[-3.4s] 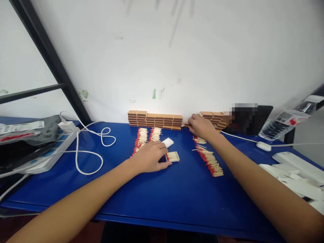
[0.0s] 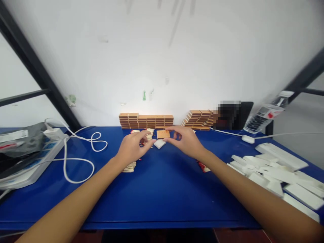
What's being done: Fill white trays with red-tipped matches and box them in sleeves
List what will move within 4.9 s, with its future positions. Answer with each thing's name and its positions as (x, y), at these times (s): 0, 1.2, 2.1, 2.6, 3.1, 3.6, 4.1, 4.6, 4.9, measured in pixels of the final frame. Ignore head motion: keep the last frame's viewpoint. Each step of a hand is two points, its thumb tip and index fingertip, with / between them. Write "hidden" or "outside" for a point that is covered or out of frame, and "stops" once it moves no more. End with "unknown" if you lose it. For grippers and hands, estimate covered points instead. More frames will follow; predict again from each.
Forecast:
white matchbox tray: (159, 144) (160, 144) (164, 155) (169, 160) (169, 161) (167, 155) stops
red-tipped match: hidden hidden hidden hidden (195, 144) (169, 150) hidden hidden hidden
left hand: (156, 141)/(153, 134) (161, 149)/(159, 142) (169, 165)/(161, 156) (166, 166)/(167, 153) (166, 165)/(163, 159) (165, 160)/(162, 154) stops
right hand: (164, 138)/(165, 131) (199, 126)/(199, 128) (199, 145)/(198, 146) (198, 148)/(199, 148) (193, 146)/(200, 146) (172, 151)/(175, 154) (187, 138)/(190, 140) (196, 144)/(196, 144) (195, 146)/(197, 145)

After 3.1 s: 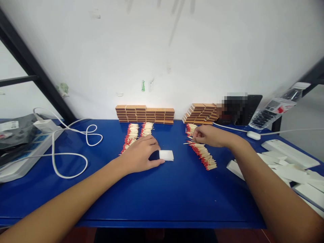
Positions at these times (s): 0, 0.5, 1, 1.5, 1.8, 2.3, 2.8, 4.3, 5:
red-tipped match: (195, 138) (167, 144) hidden hidden hidden hidden hidden hidden hidden
right hand: (193, 141)/(200, 141) (170, 146)/(173, 148) (187, 132)/(190, 134) (196, 139)/(196, 139) (194, 140)/(196, 140) (193, 142)/(197, 142) (192, 141)/(195, 141) unknown

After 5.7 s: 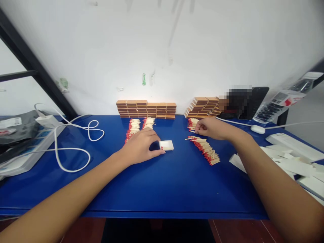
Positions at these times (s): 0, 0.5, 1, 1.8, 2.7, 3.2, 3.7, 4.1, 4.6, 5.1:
red-tipped match: (194, 131) (168, 145) (168, 147) hidden hidden hidden hidden hidden hidden hidden
red-tipped match: hidden hidden hidden hidden hidden (185, 130) (168, 142) hidden hidden hidden
right hand: (196, 135)/(198, 136) (174, 142)/(175, 146) (175, 140)/(175, 145) (197, 131)/(196, 132) unknown

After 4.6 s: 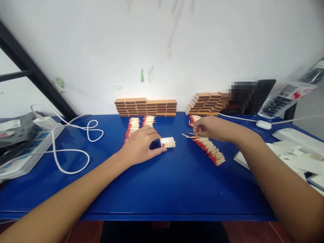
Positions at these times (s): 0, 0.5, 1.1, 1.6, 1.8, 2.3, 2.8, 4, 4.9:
red-tipped match: (192, 134) (193, 135) (193, 135) (189, 130) (174, 134) (169, 145) (169, 145) hidden hidden
right hand: (198, 136)/(197, 136) (201, 138)/(200, 137) (201, 139)/(201, 138) (192, 136)/(195, 135) (176, 138)/(179, 139) (171, 145)/(173, 146) (174, 146)/(176, 148) (175, 139)/(176, 141) (185, 139)/(193, 138)

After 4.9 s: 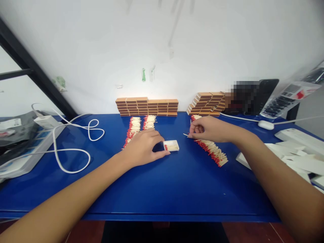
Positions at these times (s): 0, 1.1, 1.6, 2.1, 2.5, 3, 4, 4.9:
red-tipped match: (187, 136) (186, 139) (188, 139) (184, 138) (171, 142) hidden hidden hidden
red-tipped match: hidden hidden hidden hidden hidden (197, 125) (186, 130) hidden
right hand: (187, 139)/(194, 138) (189, 137)/(184, 136) (189, 137)/(186, 138) (185, 137)/(188, 138) (172, 141)/(174, 143) (199, 125)/(199, 127) (185, 131)/(189, 133) (203, 128)/(202, 127)

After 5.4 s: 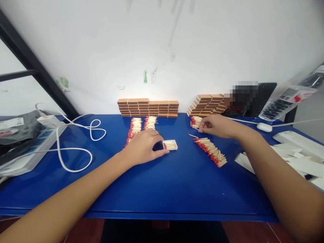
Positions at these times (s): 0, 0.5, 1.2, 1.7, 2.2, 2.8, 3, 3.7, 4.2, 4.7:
red-tipped match: (201, 132) (205, 135) (201, 133) (174, 141) hidden hidden hidden hidden hidden hidden
right hand: (199, 131)/(200, 132) (203, 130)/(206, 132) (201, 137)/(207, 137) (176, 139)/(179, 142) (183, 132)/(183, 135) (199, 130)/(200, 131) (199, 130)/(201, 131) (199, 132)/(199, 132) (197, 132)/(198, 131) (196, 131)/(198, 133)

